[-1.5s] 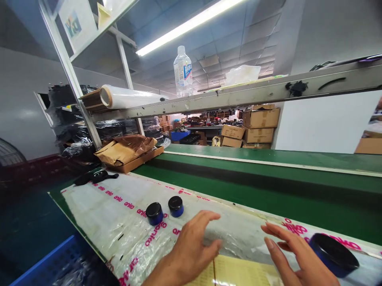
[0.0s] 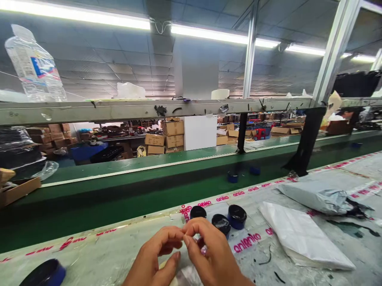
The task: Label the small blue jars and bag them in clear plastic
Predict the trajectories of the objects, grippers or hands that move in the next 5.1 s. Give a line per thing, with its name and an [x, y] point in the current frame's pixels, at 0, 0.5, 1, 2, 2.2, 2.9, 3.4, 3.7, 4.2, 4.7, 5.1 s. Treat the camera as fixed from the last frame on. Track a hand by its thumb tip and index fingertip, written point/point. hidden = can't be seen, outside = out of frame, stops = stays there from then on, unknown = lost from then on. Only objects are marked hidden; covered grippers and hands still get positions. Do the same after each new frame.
small blue jar with black lid: [233, 176] [233, 176] [200, 180] [132, 258] [133, 257] stops
right hand: [187, 239]/[185, 244] [224, 169]/[227, 161] [199, 182]/[208, 164] [143, 238]/[147, 248] [142, 242]/[145, 252] [140, 246]/[148, 255] [139, 246]/[147, 257] [142, 246]/[147, 258] [141, 247]/[146, 259] [141, 247]/[146, 259] [146, 247]/[144, 257]

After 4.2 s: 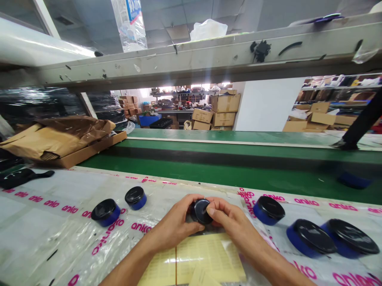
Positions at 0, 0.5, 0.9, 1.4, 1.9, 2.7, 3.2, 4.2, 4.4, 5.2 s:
small blue jar with black lid: [201, 211] [201, 211] [201, 211] [201, 209] [201, 209] [201, 212] [203, 213] [197, 206] [197, 206] [188, 200]
left hand: [201, 229]/[208, 201] [200, 229]/[208, 200] [201, 229]/[206, 200] [207, 224]/[208, 200] [208, 217]/[208, 200] [209, 226]/[210, 201] [209, 225]/[208, 200] [203, 219]/[194, 188] [203, 220]/[195, 189] [191, 212]/[188, 189]
right hand: [208, 207]/[211, 219] [208, 207]/[210, 218] [211, 209]/[207, 215] [213, 209]/[205, 213] [213, 210]/[205, 212] [210, 214]/[209, 219] [215, 206]/[210, 205] [211, 212]/[202, 188] [212, 213]/[201, 191] [215, 213]/[211, 192]

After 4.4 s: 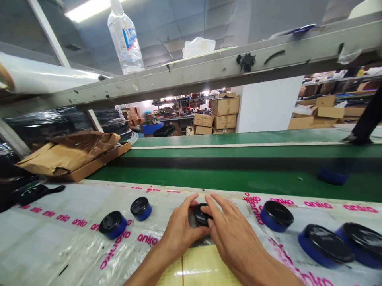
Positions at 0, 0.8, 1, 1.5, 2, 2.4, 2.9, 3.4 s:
small blue jar with black lid: [202, 214] [193, 209] [169, 201] [159, 203] stops
yellow label sheet: hidden hidden hidden hidden [204, 263] [201, 247] stops
left hand: [209, 230]/[199, 197] [196, 222]/[192, 198] [169, 208]/[169, 193] [179, 209]/[182, 209] [198, 218]/[206, 216] [197, 226]/[203, 215] [199, 227]/[205, 215] [202, 225]/[204, 217]
right hand: [217, 222]/[204, 199] [219, 222]/[213, 201] [218, 223]/[214, 202] [216, 257]/[212, 238] [221, 248]/[212, 231] [219, 223]/[215, 213] [221, 225]/[215, 218] [218, 230]/[212, 218]

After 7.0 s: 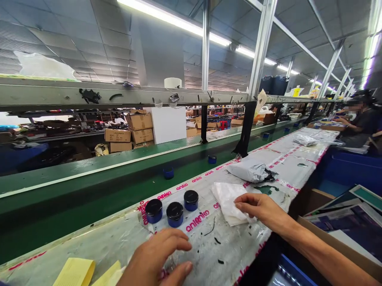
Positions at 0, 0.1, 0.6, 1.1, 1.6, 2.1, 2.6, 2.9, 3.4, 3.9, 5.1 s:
small blue jar with black lid: [191, 200] [191, 200] [191, 200] [191, 200] [191, 200] [191, 200] [192, 198] [192, 184] [194, 185] [198, 189] hidden
clear plastic bag: [230, 200] [230, 202] [225, 186] [194, 164] [192, 183] [193, 191] [193, 188] [190, 175] [192, 179] [198, 186] [176, 196]
clear plastic bag: hidden [136, 267] [136, 267] [136, 267] hidden hidden hidden hidden hidden hidden [122, 235]
left hand: [194, 260]/[199, 250] [208, 253]/[211, 242] [228, 198]/[217, 198] [177, 176]/[182, 175] [180, 198]/[183, 197] [180, 205]/[185, 205] [184, 201]/[188, 202] [185, 186]/[186, 187] [189, 182]/[187, 184] [194, 182]/[187, 184] [124, 229]/[129, 210]
right hand: [235, 203]/[234, 205] [235, 201]/[236, 204] [221, 191]/[225, 195] [198, 176]/[196, 178] [202, 195]/[201, 197] [204, 205]/[203, 208] [204, 204]/[203, 205] [198, 182]/[197, 185] [200, 176]/[197, 176] [204, 174]/[201, 175] [172, 205]/[173, 210]

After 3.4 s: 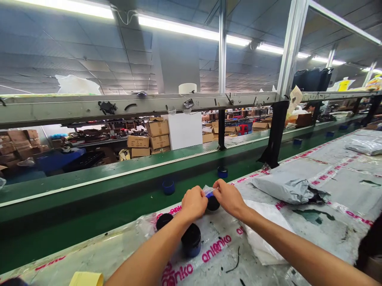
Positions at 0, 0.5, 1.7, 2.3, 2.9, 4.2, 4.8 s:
small blue jar with black lid: [212, 200] [217, 206] hidden [216, 206] stops
clear plastic bag: [209, 195] [217, 205] [213, 205] stops
clear plastic bag: hidden hidden [129, 257] outside outside outside outside
left hand: [205, 196]/[204, 197] [212, 197]/[203, 198] [135, 244]/[142, 221] [107, 271]/[127, 246] [98, 247]/[96, 253] [116, 246]/[126, 250] [139, 268]/outside
right hand: [219, 190]/[215, 189] [223, 187]/[220, 188] [186, 227]/[187, 232] [139, 246]/[150, 235] [152, 235]/[162, 231] [149, 243]/[158, 242] outside/[138, 270]

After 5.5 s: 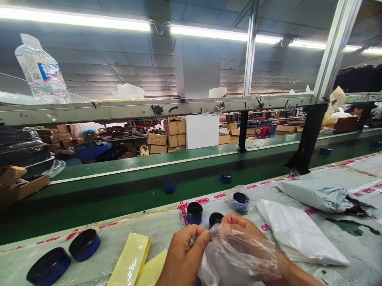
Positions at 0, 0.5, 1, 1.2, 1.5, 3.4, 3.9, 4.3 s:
small blue jar with black lid: [216, 221] [216, 221] [216, 221] [216, 221] [216, 221] [220, 229] stops
clear plastic bag: [236, 256] [232, 258] [222, 227] [217, 214] [215, 211] [220, 220] [222, 225] [222, 225]
left hand: [210, 229]/[208, 246] [216, 235]/[213, 247] [204, 218]/[205, 221] [202, 217]/[204, 222] [207, 214]/[209, 219] [201, 226]/[203, 230] [208, 235]/[211, 234] [218, 249]/[212, 235]

